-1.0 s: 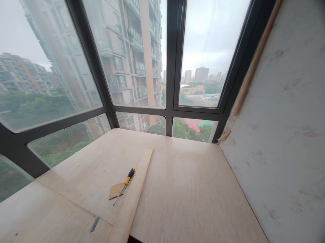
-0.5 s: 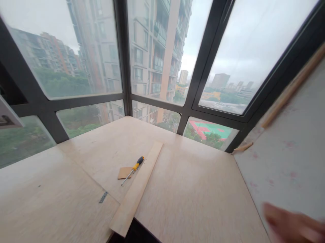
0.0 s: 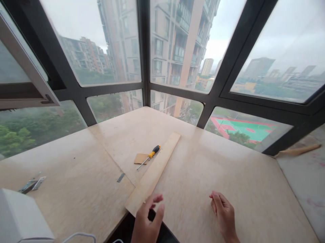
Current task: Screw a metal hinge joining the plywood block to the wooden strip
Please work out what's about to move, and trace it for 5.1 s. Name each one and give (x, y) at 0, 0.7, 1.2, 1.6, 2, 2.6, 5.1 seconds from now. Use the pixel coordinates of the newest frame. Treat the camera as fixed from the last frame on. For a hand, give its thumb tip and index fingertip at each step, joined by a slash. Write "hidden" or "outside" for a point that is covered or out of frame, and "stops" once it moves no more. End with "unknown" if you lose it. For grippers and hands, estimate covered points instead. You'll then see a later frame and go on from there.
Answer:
long wooden strip: (156, 169) (159, 164) (159, 165) (159, 165) (160, 164) (194, 176) outside
left hand: (160, 204)/(161, 198) (160, 172)/(155, 161) (161, 172)/(154, 161) (162, 173)/(157, 163) (161, 171)/(156, 161) (197, 191)/(184, 175) unknown
right hand: (213, 193)/(210, 199) (208, 195)/(205, 202) (207, 195)/(205, 202) (207, 196)/(205, 203) (207, 197)/(205, 204) (227, 209)/(216, 203) (280, 241)/(281, 237)

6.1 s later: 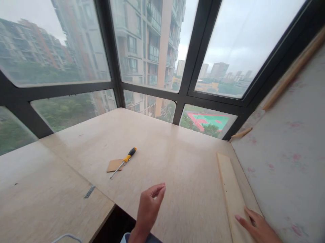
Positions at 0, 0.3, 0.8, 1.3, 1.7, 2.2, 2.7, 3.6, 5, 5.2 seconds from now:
small metal hinge: (89, 192) (89, 192) (91, 194) (97, 195) (94, 188) (164, 185) (221, 211) (233, 185) (218, 177) (220, 178)
left hand: (165, 189)/(167, 187) (113, 182)/(115, 181) (88, 199)/(90, 191) (90, 200)/(95, 194) (94, 190)/(94, 190) (164, 184)/(163, 193) (221, 208)/(217, 216) (232, 183)/(230, 188) (222, 179)/(217, 179) (224, 181)/(219, 179)

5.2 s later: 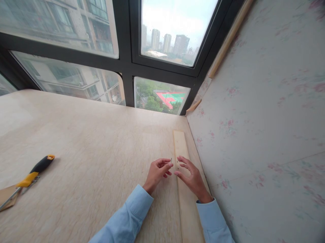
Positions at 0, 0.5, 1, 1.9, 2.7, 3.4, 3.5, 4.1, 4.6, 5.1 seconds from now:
small metal hinge: (171, 161) (176, 168) (175, 170) (175, 172) (175, 171) (177, 168) stops
left hand: (174, 164)/(171, 162) (177, 168)/(175, 167) (177, 168)/(175, 166) (175, 172)/(174, 169) (176, 171)/(177, 173) (177, 171)/(177, 173) (177, 170)/(176, 172) (175, 166)/(174, 171) (175, 165)/(175, 170) (174, 165)/(176, 167)
right hand: (176, 171)/(179, 156) (173, 173)/(173, 161) (174, 174)/(173, 162) (173, 176)/(172, 164) (174, 175)/(174, 164) stops

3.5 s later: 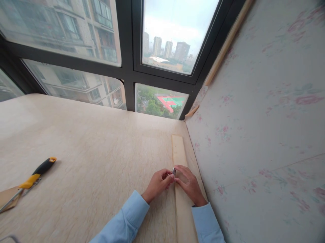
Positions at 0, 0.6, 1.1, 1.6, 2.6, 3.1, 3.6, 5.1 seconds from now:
yellow and black screwdriver: (30, 182) (30, 182) (30, 182) (30, 182) (30, 182) (30, 182) (23, 189) (108, 180)
left hand: (174, 175)/(174, 177) (173, 171)/(172, 175) (172, 170)/(173, 175) (172, 170)/(173, 172) (54, 200)/(64, 192) outside outside (26, 195)/(33, 195)

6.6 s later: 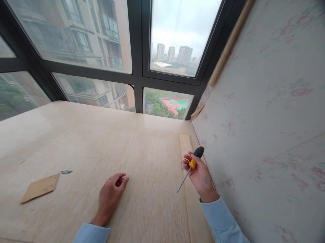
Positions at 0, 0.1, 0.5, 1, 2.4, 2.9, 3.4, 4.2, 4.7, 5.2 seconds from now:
yellow and black screwdriver: (192, 165) (192, 165) (190, 165) (204, 168) (203, 176) (203, 167) (207, 163) stops
small metal screw: hidden hidden hidden hidden hidden hidden hidden (181, 177) (190, 161) (190, 162)
left hand: (127, 177)/(125, 176) (127, 178)/(125, 176) (125, 181)/(124, 179) (123, 181)/(124, 179) (123, 182)/(124, 182) (124, 181)/(123, 181) (150, 176)/(149, 175) (183, 176)/(181, 177) (186, 180)/(182, 177) (186, 179)/(184, 175)
right hand: (191, 155)/(190, 153) (190, 155)/(189, 153) (188, 159)/(189, 156) (201, 165)/(203, 157) (203, 175)/(204, 174) (198, 175)/(199, 169) (171, 191)/(166, 180) (183, 179)/(180, 182) (190, 158)/(191, 160) (191, 159)/(192, 161)

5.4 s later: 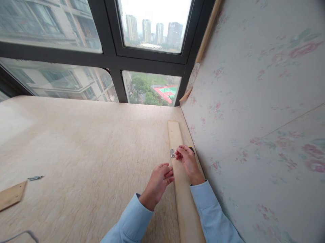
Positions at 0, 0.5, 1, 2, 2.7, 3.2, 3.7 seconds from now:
long wooden strip: (181, 177) (181, 177) (181, 175) (176, 177) (171, 181) stops
small metal hinge: (173, 153) (173, 153) (173, 151) (168, 155) (165, 160) stops
small metal screw: (177, 151) (179, 151) (178, 150) (180, 150) (166, 159) stops
left hand: (171, 167)/(169, 164) (173, 164)/(170, 162) (174, 149)/(174, 154) (169, 156)/(169, 162) (164, 161)/(166, 167) (165, 161)/(166, 167) (165, 161)/(166, 164)
right hand: (177, 148)/(178, 149) (179, 148)/(180, 150) (180, 148)/(180, 148) (182, 148)/(182, 150) (167, 158)/(167, 158) (166, 159)/(165, 160) (167, 159)/(165, 161)

